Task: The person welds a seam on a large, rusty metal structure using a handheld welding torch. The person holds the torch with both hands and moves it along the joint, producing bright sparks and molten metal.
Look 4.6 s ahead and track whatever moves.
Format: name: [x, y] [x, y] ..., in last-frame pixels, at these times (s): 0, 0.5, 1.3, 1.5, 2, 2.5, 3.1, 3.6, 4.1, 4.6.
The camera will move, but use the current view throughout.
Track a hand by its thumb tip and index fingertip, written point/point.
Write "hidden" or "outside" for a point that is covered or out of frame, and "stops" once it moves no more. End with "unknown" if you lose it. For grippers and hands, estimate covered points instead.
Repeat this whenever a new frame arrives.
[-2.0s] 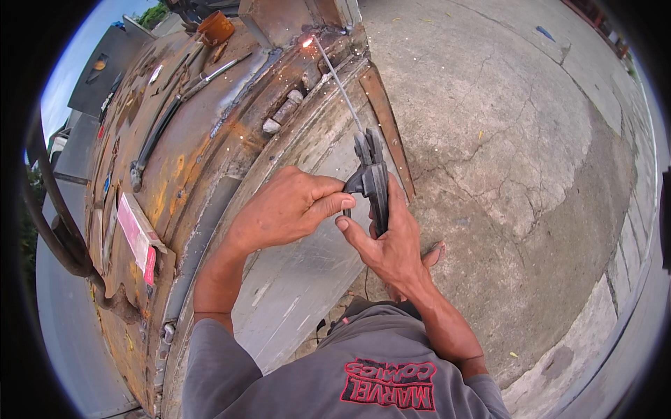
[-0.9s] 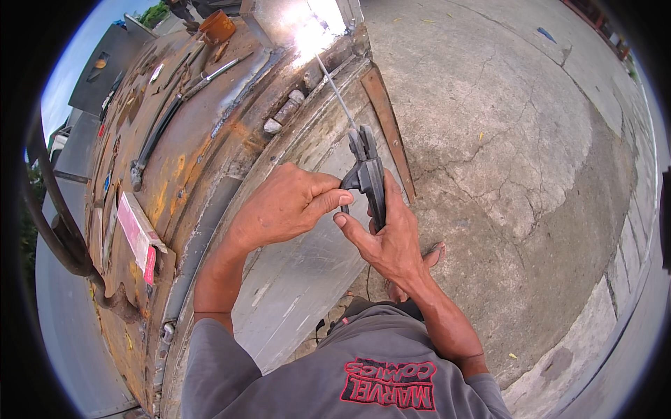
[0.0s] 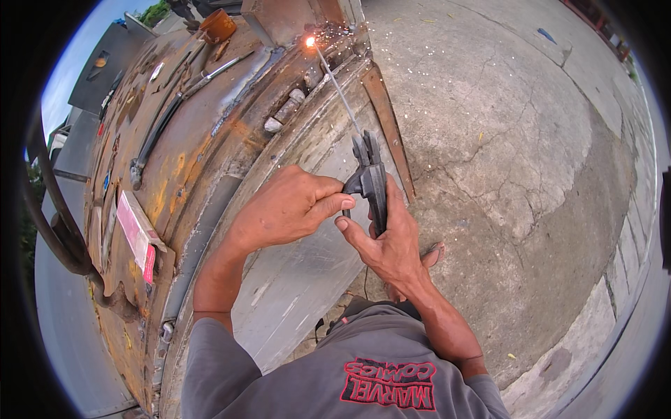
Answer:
black welding electrode holder with rod: [373, 182] [368, 179] [373, 182] [373, 179] [369, 173] [369, 172] [368, 177] [368, 171] [368, 169] [370, 177]
left hand: [352, 202]/[325, 209] [349, 201]/[323, 208] [352, 202]/[325, 208] [353, 199]/[325, 205] [349, 194]/[323, 200] [349, 196]/[327, 201] [349, 199]/[322, 206] [347, 193]/[325, 196] [349, 189]/[323, 197] [350, 196]/[324, 202]
right hand: [340, 224]/[380, 172] [336, 223]/[376, 168] [338, 223]/[378, 169] [339, 221]/[380, 168] [336, 216]/[373, 166] [338, 216]/[371, 166] [337, 222]/[378, 169] [335, 213]/[373, 162] [335, 211]/[372, 162] [338, 218]/[374, 167]

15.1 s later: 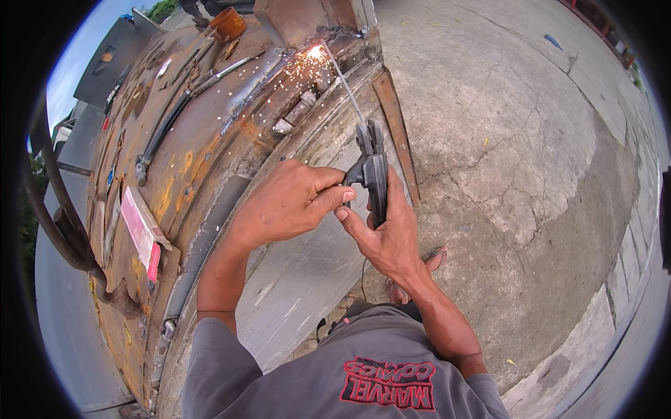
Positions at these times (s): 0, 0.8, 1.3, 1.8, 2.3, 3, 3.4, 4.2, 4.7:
black welding electrode holder with rod: [375, 172] [371, 177] [370, 175] [370, 172] [366, 170] [365, 168] [379, 176] [370, 140] [360, 133]
left hand: [353, 196]/[329, 197] [351, 198]/[324, 203] [350, 195]/[321, 203] [348, 194]/[322, 200] [346, 191]/[322, 198] [346, 190]/[320, 197] [352, 198]/[329, 199] [332, 172]/[323, 191] [333, 165]/[322, 183]
right hand: [338, 214]/[380, 162] [337, 218]/[375, 166] [337, 216]/[374, 164] [336, 215]/[375, 163] [334, 213]/[371, 164] [333, 210]/[369, 159] [343, 216]/[382, 164] [372, 197]/[397, 132] [371, 180]/[384, 117]

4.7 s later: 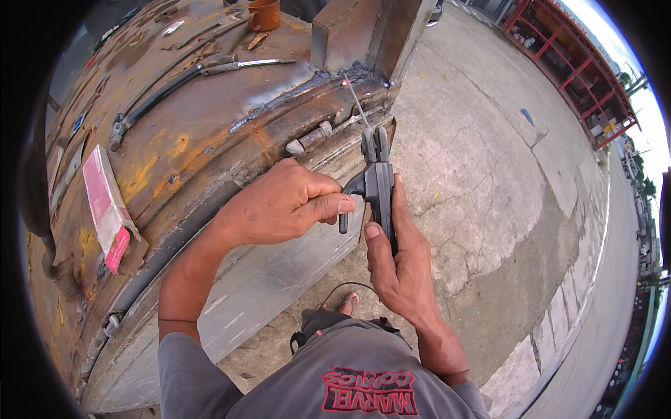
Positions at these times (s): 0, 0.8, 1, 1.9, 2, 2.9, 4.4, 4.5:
black welding electrode holder with rod: [379, 184] [374, 180] [373, 181] [371, 179] stops
left hand: [353, 207]/[328, 217] [348, 201]/[327, 213] [349, 201]/[327, 212] [347, 200]/[325, 211] stops
right hand: [376, 227]/[399, 176] [366, 228]/[393, 176] [366, 227]/[394, 174] [365, 226]/[393, 171] stops

